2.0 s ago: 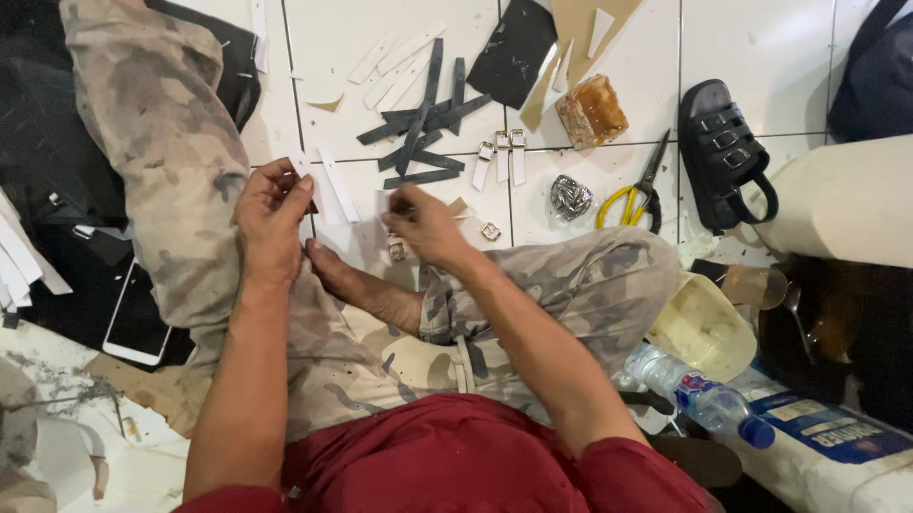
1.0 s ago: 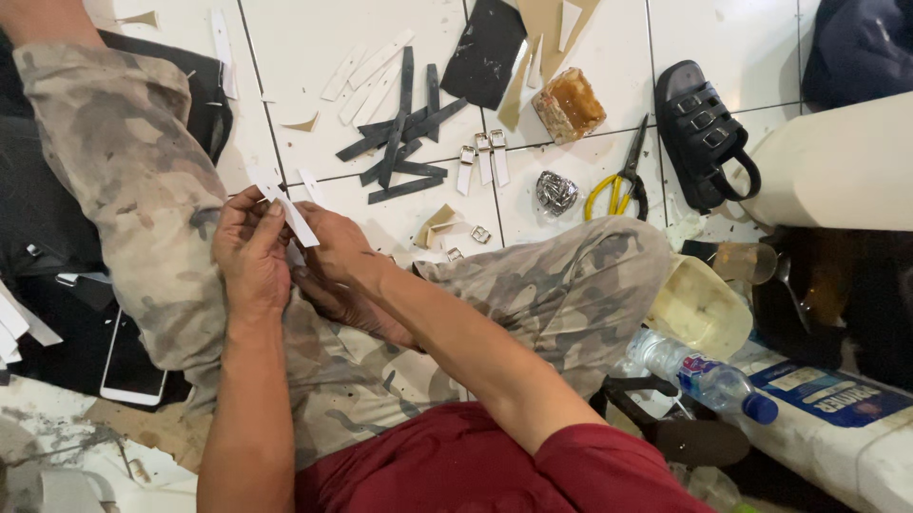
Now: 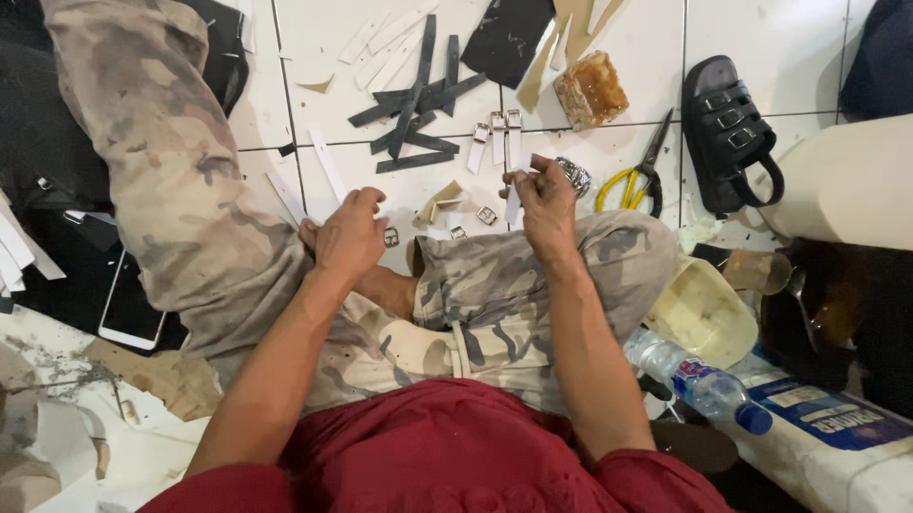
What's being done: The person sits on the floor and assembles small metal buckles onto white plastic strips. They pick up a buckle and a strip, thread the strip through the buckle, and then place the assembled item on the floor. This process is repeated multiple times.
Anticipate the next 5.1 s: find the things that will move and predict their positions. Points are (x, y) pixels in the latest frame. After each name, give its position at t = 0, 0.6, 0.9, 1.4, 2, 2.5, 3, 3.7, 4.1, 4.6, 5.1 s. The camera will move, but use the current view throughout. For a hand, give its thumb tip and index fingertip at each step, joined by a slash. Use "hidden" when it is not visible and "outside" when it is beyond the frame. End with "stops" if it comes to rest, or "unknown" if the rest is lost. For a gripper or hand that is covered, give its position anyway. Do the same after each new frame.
white plastic strip: (514, 201) (517, 194) (468, 206) (435, 209) (469, 198) (547, 187) (524, 159) (545, 127) (530, 134) (519, 145) (470, 205)
small metal buckle: (389, 237) (395, 241) (402, 201) (424, 221) (405, 219) (400, 219) (400, 221) (401, 219) (401, 219) (400, 220) (412, 195)
left hand: (383, 219)/(381, 198) (385, 240)/(388, 232) (396, 200)/(397, 187) (419, 218)/(422, 205) (403, 215)/(399, 204) (397, 212)/(395, 204) (398, 212)/(397, 204) (396, 212)/(397, 204) (395, 212)/(396, 204) (395, 212)/(395, 203) (401, 196)/(399, 180)
right hand: (518, 174)/(522, 162) (522, 166)/(523, 158) (494, 194)/(485, 183) (437, 221)/(432, 223) (469, 206)/(482, 172) (549, 166)/(552, 153) (531, 152)/(530, 144) (553, 135)/(557, 118) (540, 140)/(542, 122) (529, 147)/(527, 129) (477, 214)/(470, 197)

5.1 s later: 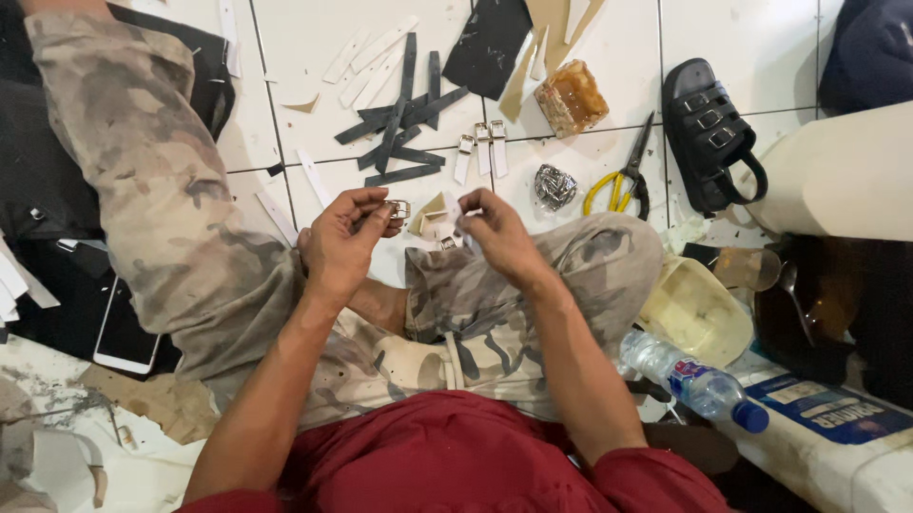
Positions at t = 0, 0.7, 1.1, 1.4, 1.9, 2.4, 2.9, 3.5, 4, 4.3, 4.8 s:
white plastic strip: (456, 217) (433, 220) (439, 245) (443, 241) (416, 233) (410, 233) (427, 220) (414, 229) stops
small metal buckle: (398, 209) (416, 229) (414, 241) (408, 231) (403, 222) (407, 231) (410, 229) (413, 226) stops
left hand: (388, 211)/(385, 195) (421, 235)/(413, 223) (422, 244)/(415, 232) (399, 224)/(402, 222) (393, 214)/(394, 218) (403, 225)/(401, 224) (424, 220)/(422, 212) (407, 218)/(403, 210) (416, 227)/(408, 214) (411, 221)/(406, 198) (408, 220)/(402, 210)
right hand: (464, 224)/(456, 209) (427, 235)/(433, 225) (421, 243)/(429, 232) (431, 226)/(438, 223) (419, 240)/(417, 233) (418, 249)/(415, 222) (424, 230)/(431, 235) (418, 235)/(417, 232) (417, 238)/(416, 235) (421, 234)/(419, 235) (424, 237)/(419, 234)

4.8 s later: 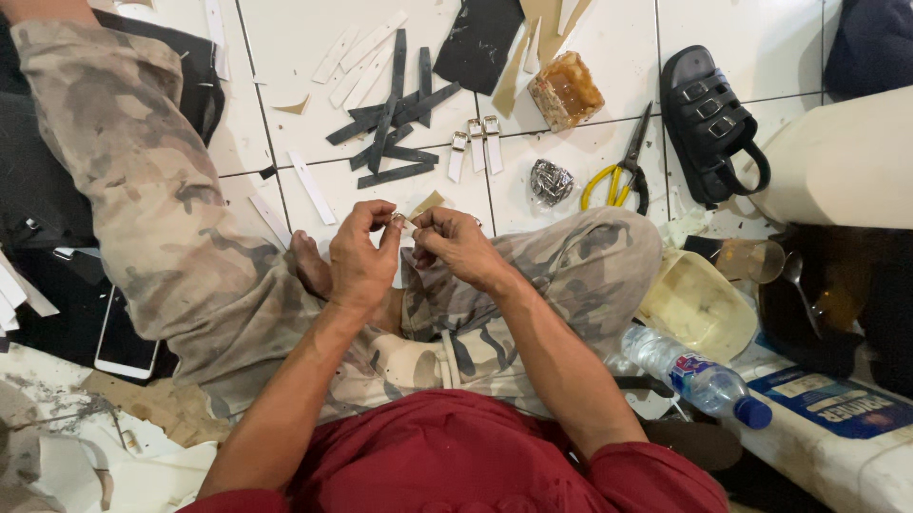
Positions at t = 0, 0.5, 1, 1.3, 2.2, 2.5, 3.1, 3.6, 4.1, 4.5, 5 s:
white plastic strip: (407, 228) (406, 235) (391, 230) (402, 226) (412, 229) (408, 232) (405, 236) (397, 227) (407, 232) (403, 225) (426, 247)
left hand: (397, 220)/(390, 209) (401, 221)/(397, 212) (382, 223)/(366, 206) (395, 222)/(391, 209) (402, 228)/(410, 217) (404, 230)/(418, 219) (395, 224)/(392, 209) (387, 222)/(383, 198) (380, 218)/(384, 204) (408, 229)/(402, 210) (397, 226)/(396, 214)
right hand: (414, 236)/(409, 233) (414, 234)/(410, 233) (407, 243)/(412, 245) (403, 235)/(405, 215) (409, 243)/(420, 233) (411, 241)/(425, 231) (395, 250)/(402, 221) (402, 238)/(400, 221) (410, 239)/(406, 216) (412, 236)/(407, 219) (416, 221)/(409, 211)

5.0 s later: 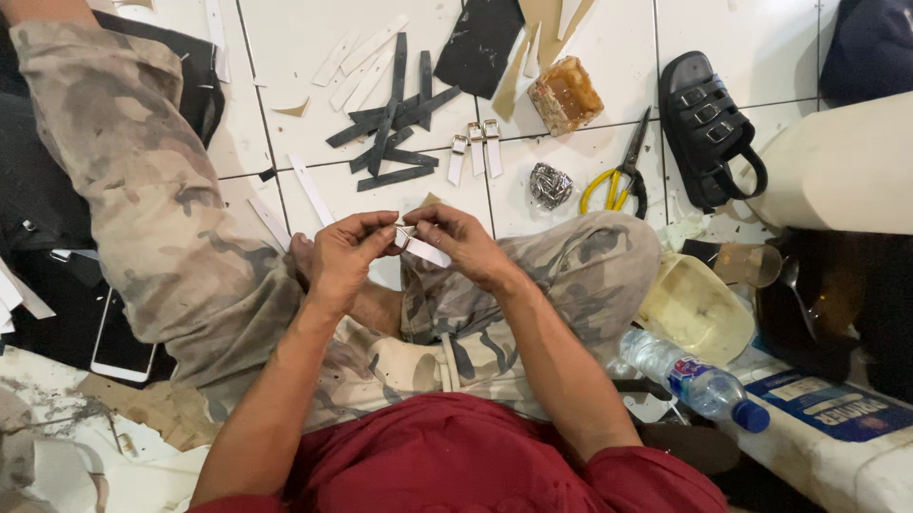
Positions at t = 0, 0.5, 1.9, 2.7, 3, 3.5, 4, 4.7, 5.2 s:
white plastic strip: (425, 251) (430, 255) (426, 242) (433, 242) (436, 245) (430, 255) (418, 260) (402, 251) (440, 244)
small metal buckle: (402, 238) (403, 249) (404, 237) (416, 249) (412, 252) (406, 257) (399, 258) (393, 255) (431, 222)
left hand: (397, 230)/(395, 218) (393, 238)/(402, 226) (405, 241)/(392, 230) (412, 261)/(418, 261) (427, 270)/(431, 267) (406, 259)/(398, 252) (397, 261)/(409, 245) (390, 264)/(395, 248) (384, 240)/(374, 217)
right hand: (415, 225)/(408, 216) (413, 244)/(412, 245) (424, 254)/(431, 235) (433, 249)/(444, 233) (437, 249)/(447, 235) (412, 269)/(412, 259) (410, 266)/(410, 261) (399, 270)/(404, 265) (435, 231)/(431, 224)

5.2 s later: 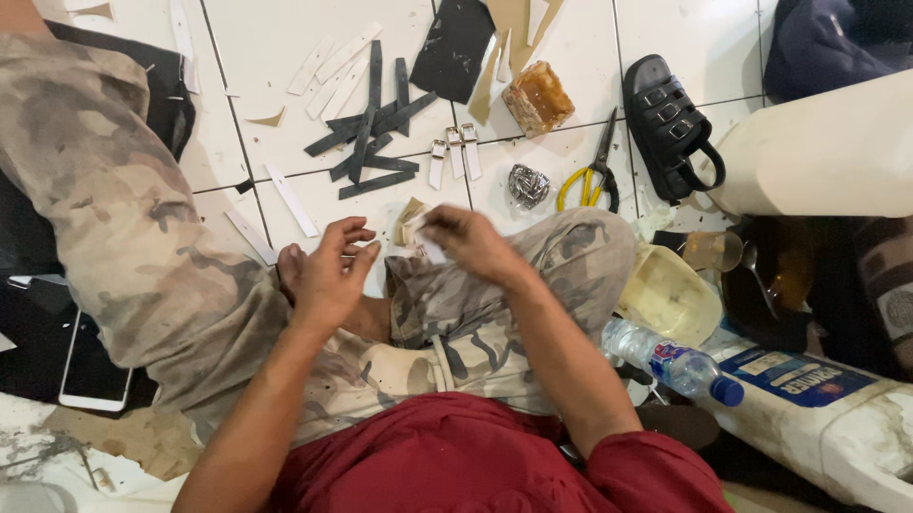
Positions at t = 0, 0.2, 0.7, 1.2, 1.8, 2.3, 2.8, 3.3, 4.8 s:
white plastic strip: (431, 247) (473, 195) (484, 156) stops
small metal buckle: (421, 225) (466, 173) (480, 132) stops
white plastic strip: (291, 201) (291, 201) (291, 201) (291, 201) (291, 201) (291, 201) (290, 198) (285, 182) (214, 98)
white plastic strip: (250, 235) (250, 235) (250, 235) (250, 235) (250, 235) hidden hidden hidden (262, 213)
left hand: (375, 245)/(364, 222) (341, 237)/(344, 229) (290, 216)/(291, 222) (262, 204)/(250, 208) (171, 206)/(206, 209) (263, 208)/(253, 205) (290, 197)/(260, 171) (282, 170)/(269, 147) (251, 221)/(232, 196)
right hand: (426, 233)/(421, 227) (471, 188)/(470, 176) (488, 149)/(487, 139) (485, 152)/(492, 141) (434, 230)/(439, 211) (461, 180)/(454, 178) (453, 183)/(446, 181) (447, 184)/(441, 182) (444, 183)/(438, 182)

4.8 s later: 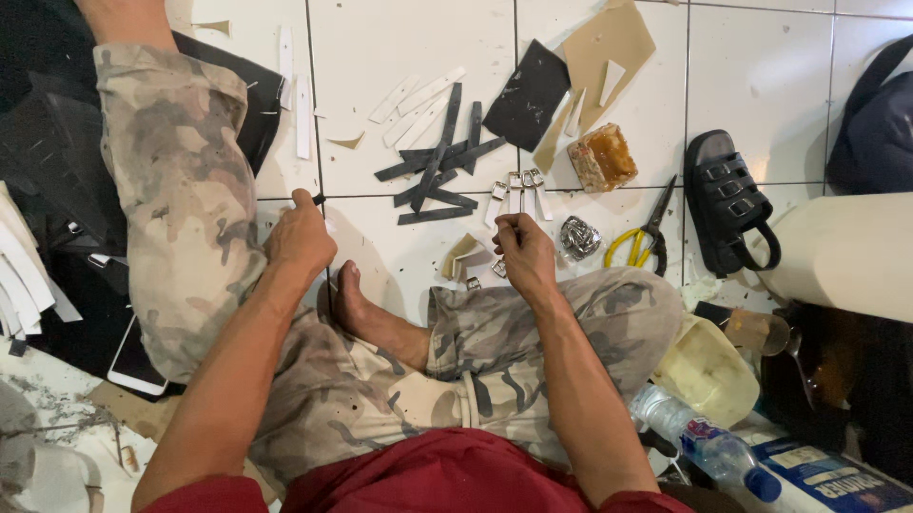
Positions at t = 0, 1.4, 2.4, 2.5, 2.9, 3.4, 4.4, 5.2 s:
white plastic strip: (328, 228) (353, 212) (363, 217) stops
left hand: (315, 233)/(302, 207) (351, 206)/(347, 189) (382, 245)/(384, 249) (409, 274)/(412, 283) (429, 301)/(445, 298) (410, 288)/(416, 277) (401, 279)/(397, 297) (365, 274)/(364, 290)
right hand: (504, 226)/(497, 223) (536, 212)/(542, 205) (501, 242)/(499, 231) (495, 258)/(486, 250) (440, 338)/(445, 302) (424, 331)/(425, 292) (436, 345)/(419, 306) (425, 327)/(417, 299)

